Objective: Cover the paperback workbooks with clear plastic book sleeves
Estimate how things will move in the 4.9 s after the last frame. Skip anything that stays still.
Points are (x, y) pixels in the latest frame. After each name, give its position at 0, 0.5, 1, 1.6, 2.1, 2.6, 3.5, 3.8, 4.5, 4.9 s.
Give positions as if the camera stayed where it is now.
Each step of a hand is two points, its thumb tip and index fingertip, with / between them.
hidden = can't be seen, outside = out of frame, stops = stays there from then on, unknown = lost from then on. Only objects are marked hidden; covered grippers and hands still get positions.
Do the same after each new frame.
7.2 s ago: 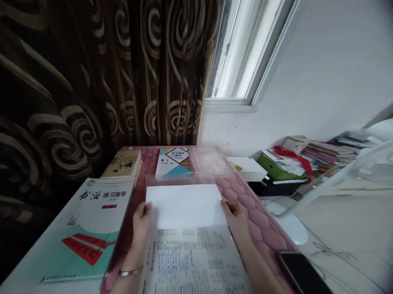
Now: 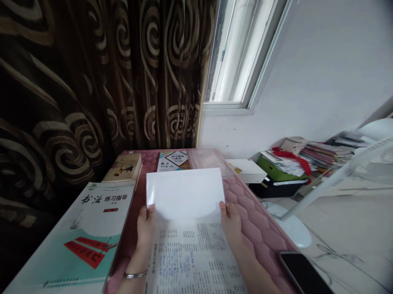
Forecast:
brown and white Chinese workbook in a clear sleeve: (189, 227) (190, 225) (188, 229) (186, 231) (186, 229) (183, 246) (183, 242) stops

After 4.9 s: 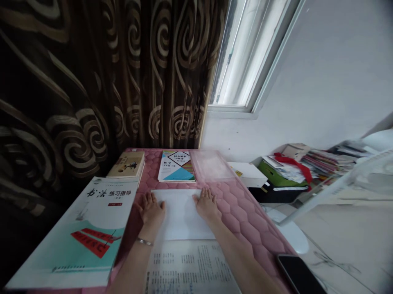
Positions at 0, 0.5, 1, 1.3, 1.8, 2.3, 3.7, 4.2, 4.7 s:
brown and white Chinese workbook in a clear sleeve: (184, 239) (187, 239) (186, 236) (186, 235) (183, 237) (184, 239) (183, 238) (184, 240) (203, 239)
left hand: (160, 203)/(153, 195) (155, 224)/(151, 213) (156, 225)/(151, 213) (155, 224)/(151, 213) (155, 223)/(150, 212) (210, 226)/(209, 211) (223, 239)/(217, 222) unknown
right hand: (196, 196)/(204, 189) (152, 204)/(160, 199) (152, 197)/(157, 197) (151, 199)/(158, 198) (170, 208)/(176, 212) (212, 208)/(215, 212) (209, 190)/(213, 192) (188, 192)/(187, 189) (236, 203)/(242, 208)

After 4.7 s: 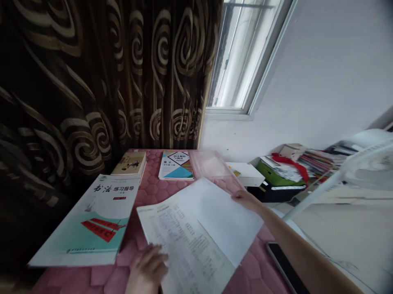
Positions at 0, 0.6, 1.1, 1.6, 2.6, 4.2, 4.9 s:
brown and white Chinese workbook in a clear sleeve: (200, 229) (205, 227) (203, 228) (178, 226) (173, 229) stops
left hand: (159, 258)/(164, 266) (146, 221)/(149, 216) (149, 222)/(150, 216) (145, 220)/(148, 214) (146, 231)/(153, 221) unknown
right hand: (231, 198)/(236, 202) (252, 218)/(246, 220) unknown

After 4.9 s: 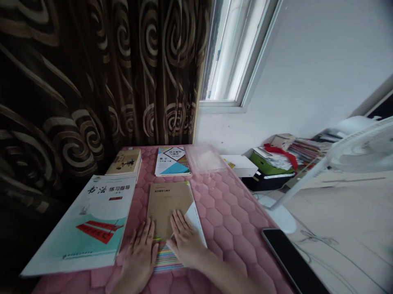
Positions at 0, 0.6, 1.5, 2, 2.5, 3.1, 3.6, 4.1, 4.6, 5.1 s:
brown and white Chinese workbook in a clear sleeve: (173, 223) (173, 224) (178, 210) (180, 213) (184, 211) stops
left hand: (153, 242)/(153, 223) (147, 226)/(144, 219) (200, 217)/(201, 209) (188, 214)/(185, 201) (173, 205)/(167, 194) (172, 205)/(168, 194) (176, 186)/(172, 178) (173, 203)/(172, 192) (173, 221)/(172, 206) (153, 240)/(158, 227)
right hand: (171, 237)/(172, 215) (171, 213)/(173, 200) (193, 196)/(188, 197) (199, 197)/(195, 199) unknown

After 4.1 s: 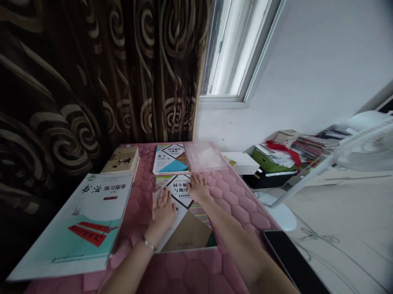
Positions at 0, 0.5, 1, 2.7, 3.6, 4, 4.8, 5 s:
left hand: (170, 203)/(169, 191) (170, 221)/(168, 205) (148, 241)/(153, 228) (156, 250)/(162, 237) (159, 229)/(151, 223) (154, 232)/(154, 230) (165, 244)/(173, 234) (160, 244)/(169, 233)
right hand: (187, 183)/(190, 175) (185, 232)/(184, 213) (213, 239)/(208, 221) (213, 246)/(209, 233) (207, 217)/(206, 224) (209, 221)/(207, 232) (186, 232)/(190, 220) (172, 245)/(170, 226)

